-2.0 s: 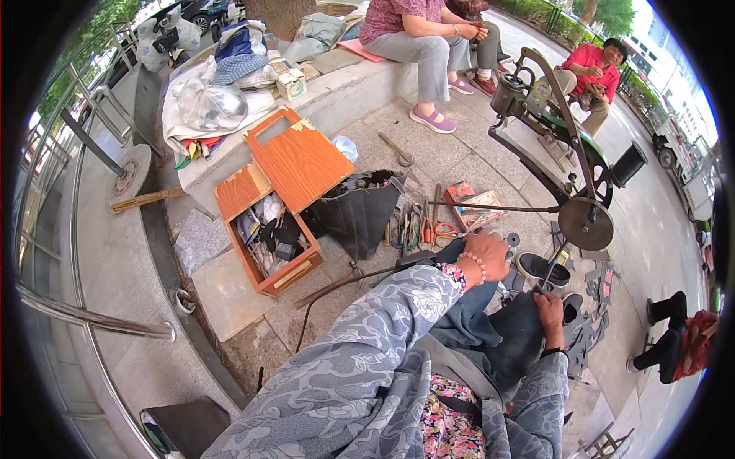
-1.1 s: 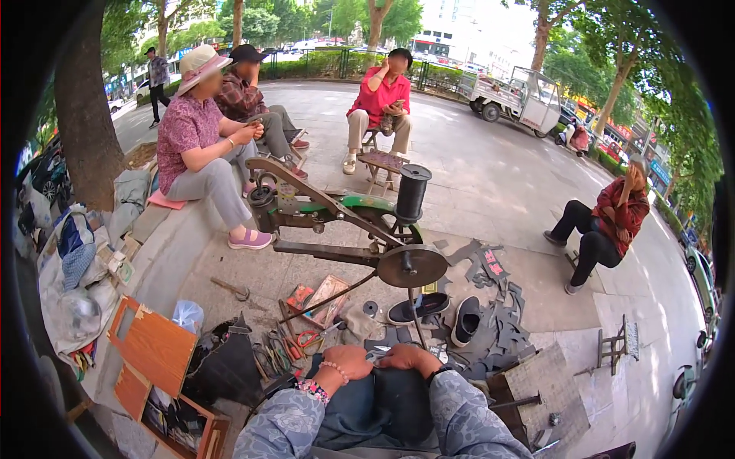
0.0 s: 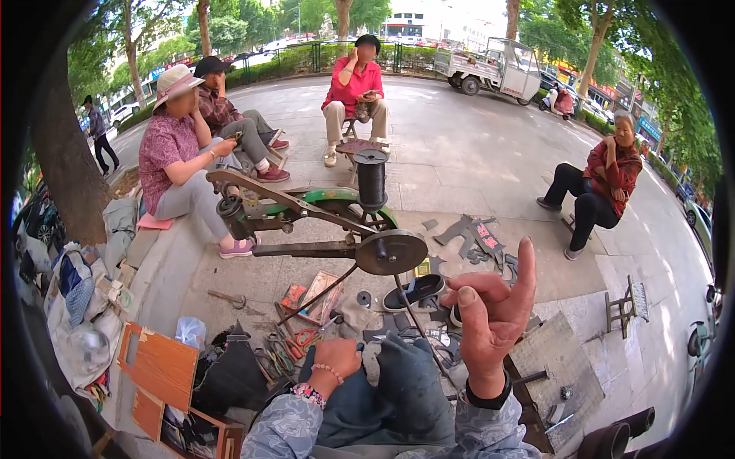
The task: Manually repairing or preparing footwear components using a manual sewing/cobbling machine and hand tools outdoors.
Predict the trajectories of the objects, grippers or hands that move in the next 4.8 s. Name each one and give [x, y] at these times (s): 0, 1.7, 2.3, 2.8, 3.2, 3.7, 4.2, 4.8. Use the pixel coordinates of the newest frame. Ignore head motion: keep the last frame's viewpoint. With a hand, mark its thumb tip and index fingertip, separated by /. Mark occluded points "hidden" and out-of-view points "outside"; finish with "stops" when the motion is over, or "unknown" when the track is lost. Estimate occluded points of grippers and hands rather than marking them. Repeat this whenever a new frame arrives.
left hand: [357, 353]/[349, 351] [361, 352]/[353, 349] [370, 357]/[361, 351] [391, 361]/[386, 355] [377, 358]/[369, 353] stops
right hand: [470, 291]/[527, 241] [389, 338]/[390, 326] [411, 355]/[420, 344] [431, 359]/[430, 356] [417, 345]/[419, 342] [401, 356]/[405, 348] [405, 353]/[410, 346] [405, 351]/[409, 345]

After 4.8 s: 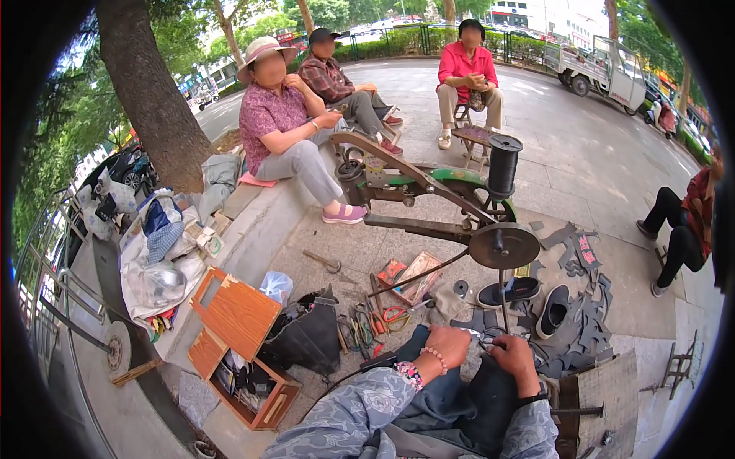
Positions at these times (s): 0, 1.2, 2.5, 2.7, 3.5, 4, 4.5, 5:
left hand: [462, 346]/[458, 342] [465, 345]/[460, 342] [460, 347]/[455, 341] [459, 347]/[451, 340] [458, 346]/[453, 340] [459, 347]/[452, 340] [460, 346]/[452, 339] [462, 337]/[459, 315]

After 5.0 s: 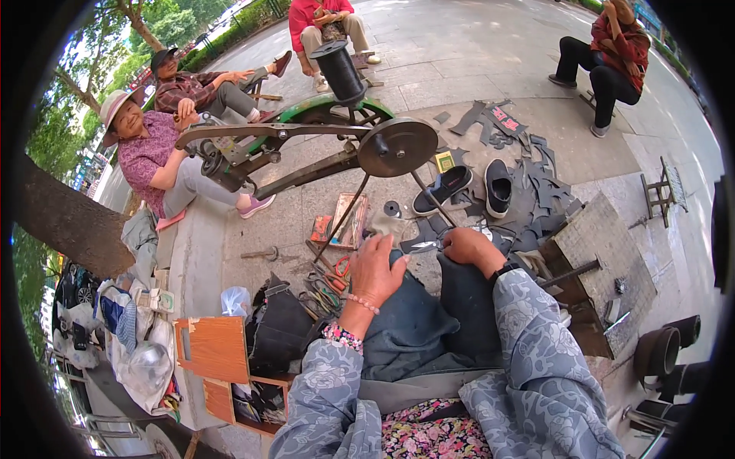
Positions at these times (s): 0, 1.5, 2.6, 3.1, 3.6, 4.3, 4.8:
right hand: [452, 252]/[450, 247] [448, 251]/[451, 246] [431, 256]/[435, 250] [428, 258]/[432, 251] [430, 257]/[434, 250] [430, 256]/[434, 248] [436, 253]/[439, 248]

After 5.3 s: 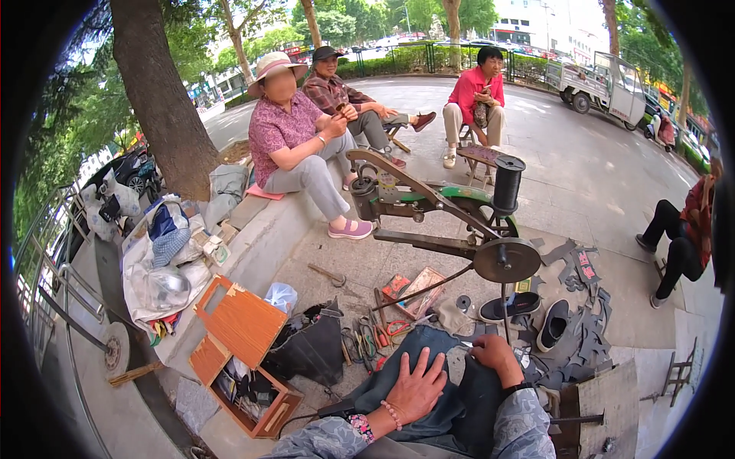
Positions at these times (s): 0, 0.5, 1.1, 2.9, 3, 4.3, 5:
left hand: [439, 392]/[443, 372] [444, 374]/[442, 344] [447, 372]/[449, 350] [448, 373]/[450, 352] [448, 373]/[450, 352] [445, 377]/[449, 354] [443, 355]/[437, 343]
right hand: [470, 351]/[474, 346] [456, 350]/[462, 344] [585, 269]/[583, 268] [471, 363]/[477, 360] [472, 363]/[477, 360] [475, 358]/[480, 353] [484, 352]/[489, 348]

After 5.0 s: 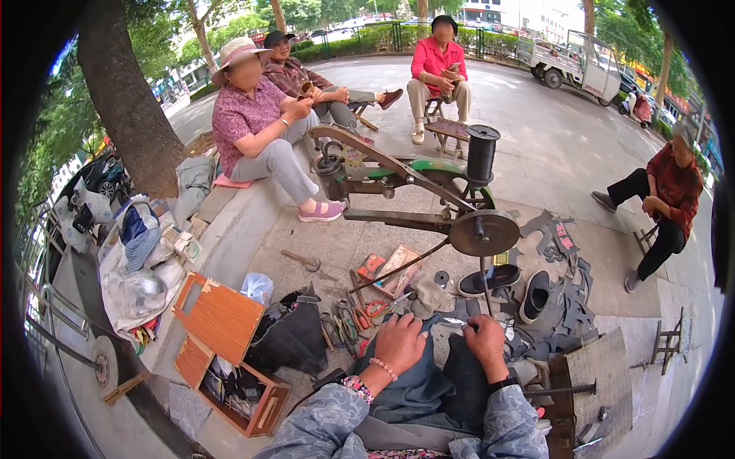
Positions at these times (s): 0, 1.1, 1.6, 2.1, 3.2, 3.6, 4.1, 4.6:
left hand: [424, 336]/[417, 323] [436, 374]/[435, 363] stops

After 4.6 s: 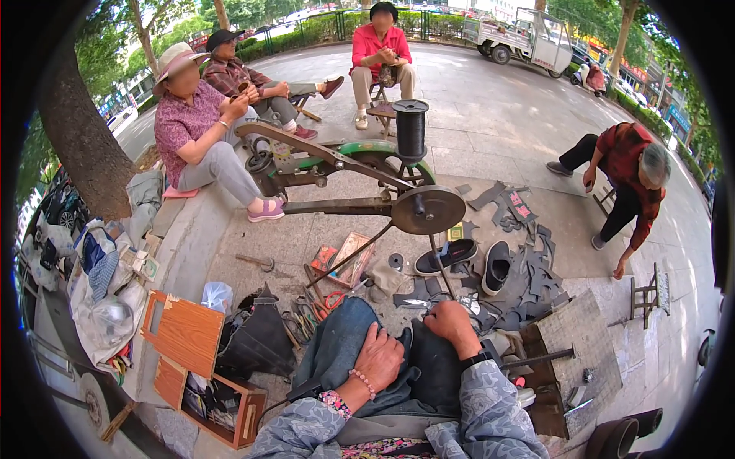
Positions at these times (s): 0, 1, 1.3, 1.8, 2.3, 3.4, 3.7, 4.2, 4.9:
iron cobbler's shoe last stand: [532, 360] [532, 360] [532, 360] [532, 360] [532, 360] [512, 373] [512, 400] [520, 440] [526, 428]
right hand: [429, 318]/[434, 316] [431, 311]/[435, 310] [431, 309]/[435, 308] [432, 312]/[433, 311] [477, 340]/[481, 329] [527, 363]/[527, 368] [524, 389]/[517, 398] [534, 423]/[531, 434] [535, 409]/[537, 414]

